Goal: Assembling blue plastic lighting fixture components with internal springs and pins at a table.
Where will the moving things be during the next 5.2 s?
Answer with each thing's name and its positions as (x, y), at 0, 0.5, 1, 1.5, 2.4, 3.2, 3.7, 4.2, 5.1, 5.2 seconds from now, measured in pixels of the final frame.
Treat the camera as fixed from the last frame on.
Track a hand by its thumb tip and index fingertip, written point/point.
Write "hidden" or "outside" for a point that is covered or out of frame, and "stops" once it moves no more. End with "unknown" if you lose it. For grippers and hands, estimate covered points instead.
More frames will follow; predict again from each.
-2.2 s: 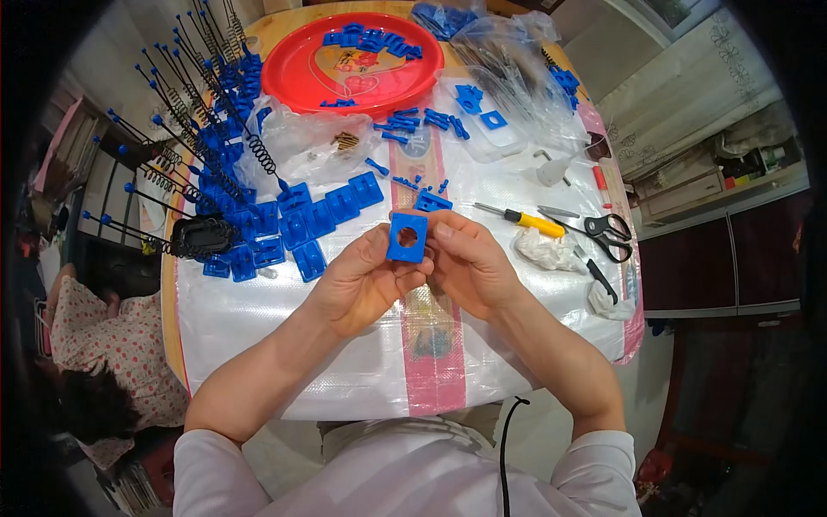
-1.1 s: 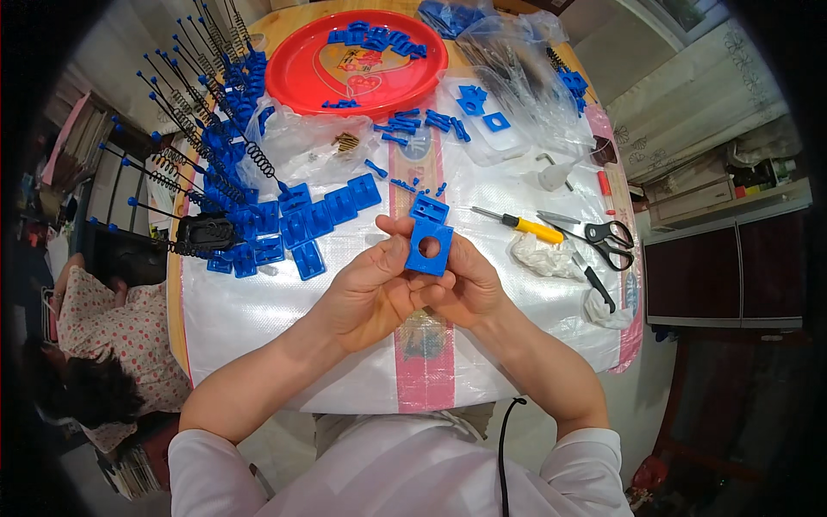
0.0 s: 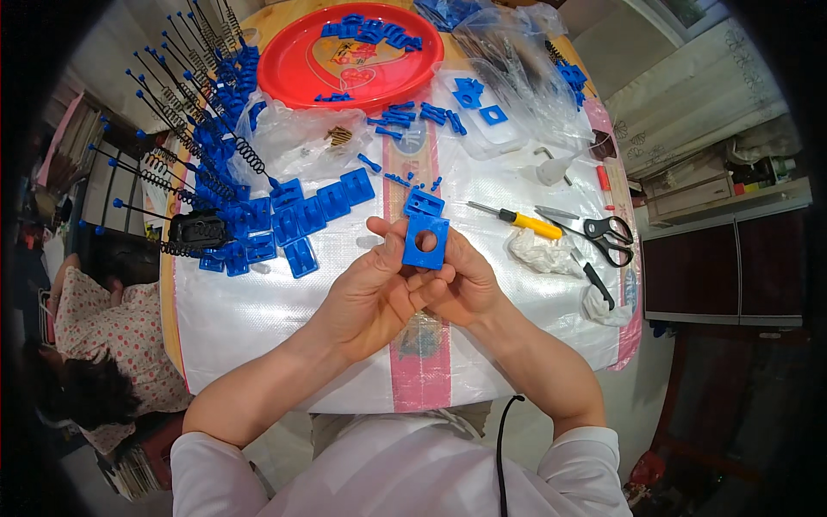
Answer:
blue plastic cover plate with round hole: (425, 242) (429, 241) (507, 197) (494, 197) (485, 200) (463, 213) (477, 212) (472, 214) (472, 221) (472, 222)
blue plastic slotted base: (424, 204) (424, 204) (424, 204) (425, 217) (419, 235) (419, 237) (426, 238) (424, 237) (404, 238) (401, 237)
left hand: (380, 231)/(424, 232) (382, 229)/(429, 236) (413, 233)/(428, 184) (413, 237)/(422, 198) (420, 255)/(420, 213) (419, 254)/(420, 201) (424, 258)/(427, 207) (421, 255)/(422, 206) (391, 219)/(421, 208) (383, 213)/(416, 204)
right hand: (454, 239)/(399, 223) (459, 239)/(405, 224) (538, 202)/(503, 188) (520, 203)/(491, 192) (511, 202)/(482, 195) (485, 214)/(465, 207) (494, 216)/(481, 211) (490, 219)/(477, 213) (490, 227)/(475, 219) (490, 227)/(475, 219)

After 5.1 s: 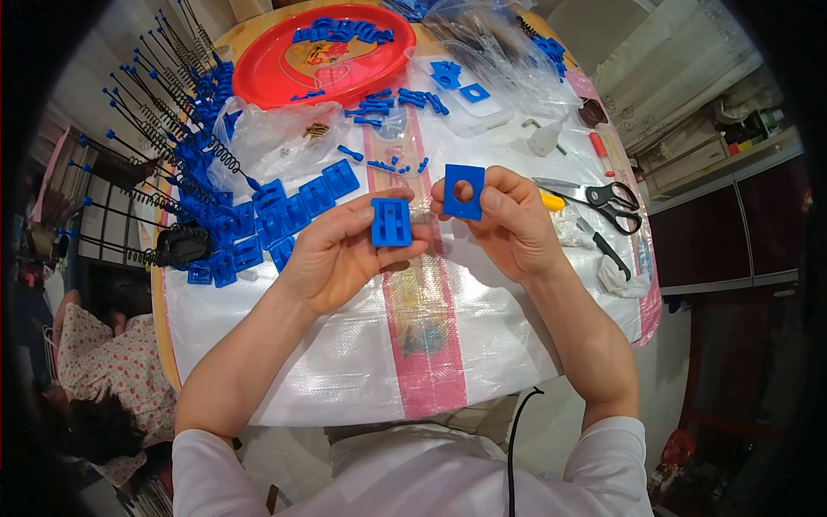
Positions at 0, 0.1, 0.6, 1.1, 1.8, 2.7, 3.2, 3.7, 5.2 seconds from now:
blue plastic cover plate with round hole: (464, 191) (463, 192) (464, 191) (469, 188) (463, 193) (438, 190) (427, 217) (428, 239) (426, 240)
blue plastic slotted base: (392, 221) (388, 219) (399, 207) (397, 213) (402, 216) (410, 234) (421, 242) (413, 242) (412, 243)
left hand: (375, 202)/(409, 191) (366, 197)/(402, 186) (369, 195)/(407, 175) (371, 204)/(404, 176) (373, 205)/(406, 184) (384, 215)/(421, 207) (395, 228)/(435, 220) stops
right hand: (484, 194)/(466, 189) (485, 195)/(466, 189) (488, 195)/(464, 191) (490, 191)/(473, 189) (489, 195)/(474, 196) (457, 190)/(444, 188) (447, 244)/(444, 224) (453, 268)/(452, 249) (451, 269)/(441, 242)

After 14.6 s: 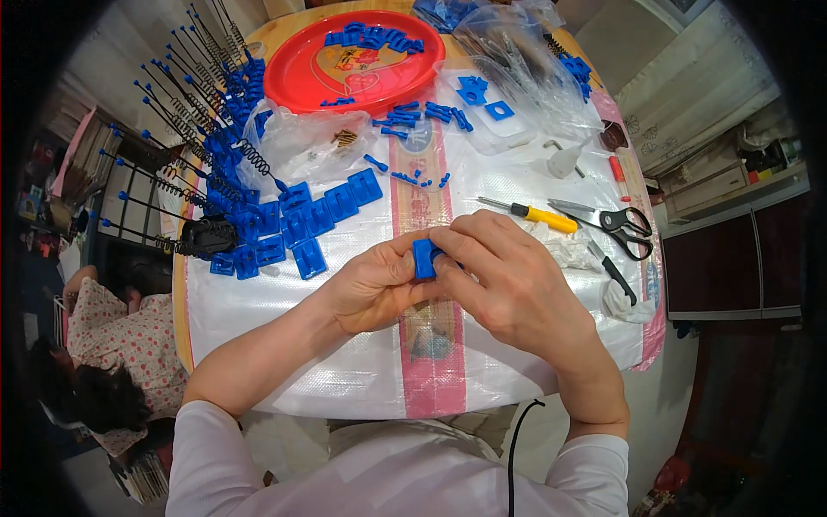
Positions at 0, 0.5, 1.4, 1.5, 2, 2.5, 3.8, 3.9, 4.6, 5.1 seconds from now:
blue plastic slotted base: (421, 260) (421, 260) (421, 261) (420, 261) (420, 261) (421, 260) (435, 253) stops
right hand: (464, 291)/(461, 266) (464, 289)/(460, 264) (460, 285)/(458, 265) (460, 285)/(458, 265) (465, 291)/(462, 265) (464, 291)/(461, 264) (474, 275)/(475, 211) (464, 279)/(468, 218) (458, 272)/(456, 228) (461, 272)/(458, 231)

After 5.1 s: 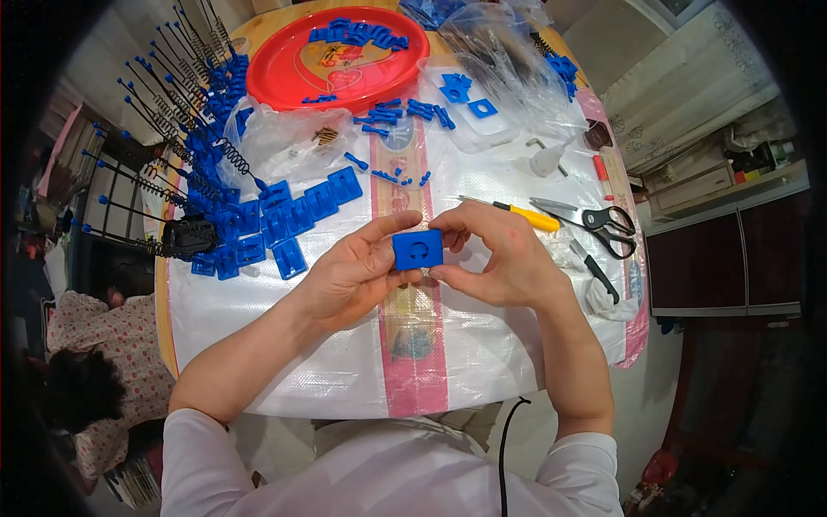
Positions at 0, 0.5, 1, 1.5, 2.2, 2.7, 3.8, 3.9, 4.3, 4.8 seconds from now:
blue plastic cover plate with round hole: (417, 249) (416, 250) (417, 253) (419, 254) (408, 233) (404, 229) stops
blue plastic slotted base: (417, 251) (416, 251) (417, 254) (419, 255) (408, 235) (404, 230) stops
left hand: (389, 243)/(423, 220) (390, 242)/(415, 221) (389, 236)/(419, 226) (390, 237)/(420, 229) (377, 221)/(406, 210) (372, 217)/(402, 203) (375, 220)/(403, 206) (375, 220)/(403, 206) (373, 217)/(402, 203) (369, 216)/(402, 202)
right hand: (441, 271)/(437, 230) (439, 272)/(440, 239) (440, 273)/(439, 244) (440, 274)/(442, 248) (433, 262)/(423, 217) (428, 240)/(413, 201) (430, 239)/(413, 206) (429, 238)/(413, 206) (433, 234)/(416, 200) (430, 236)/(415, 196)

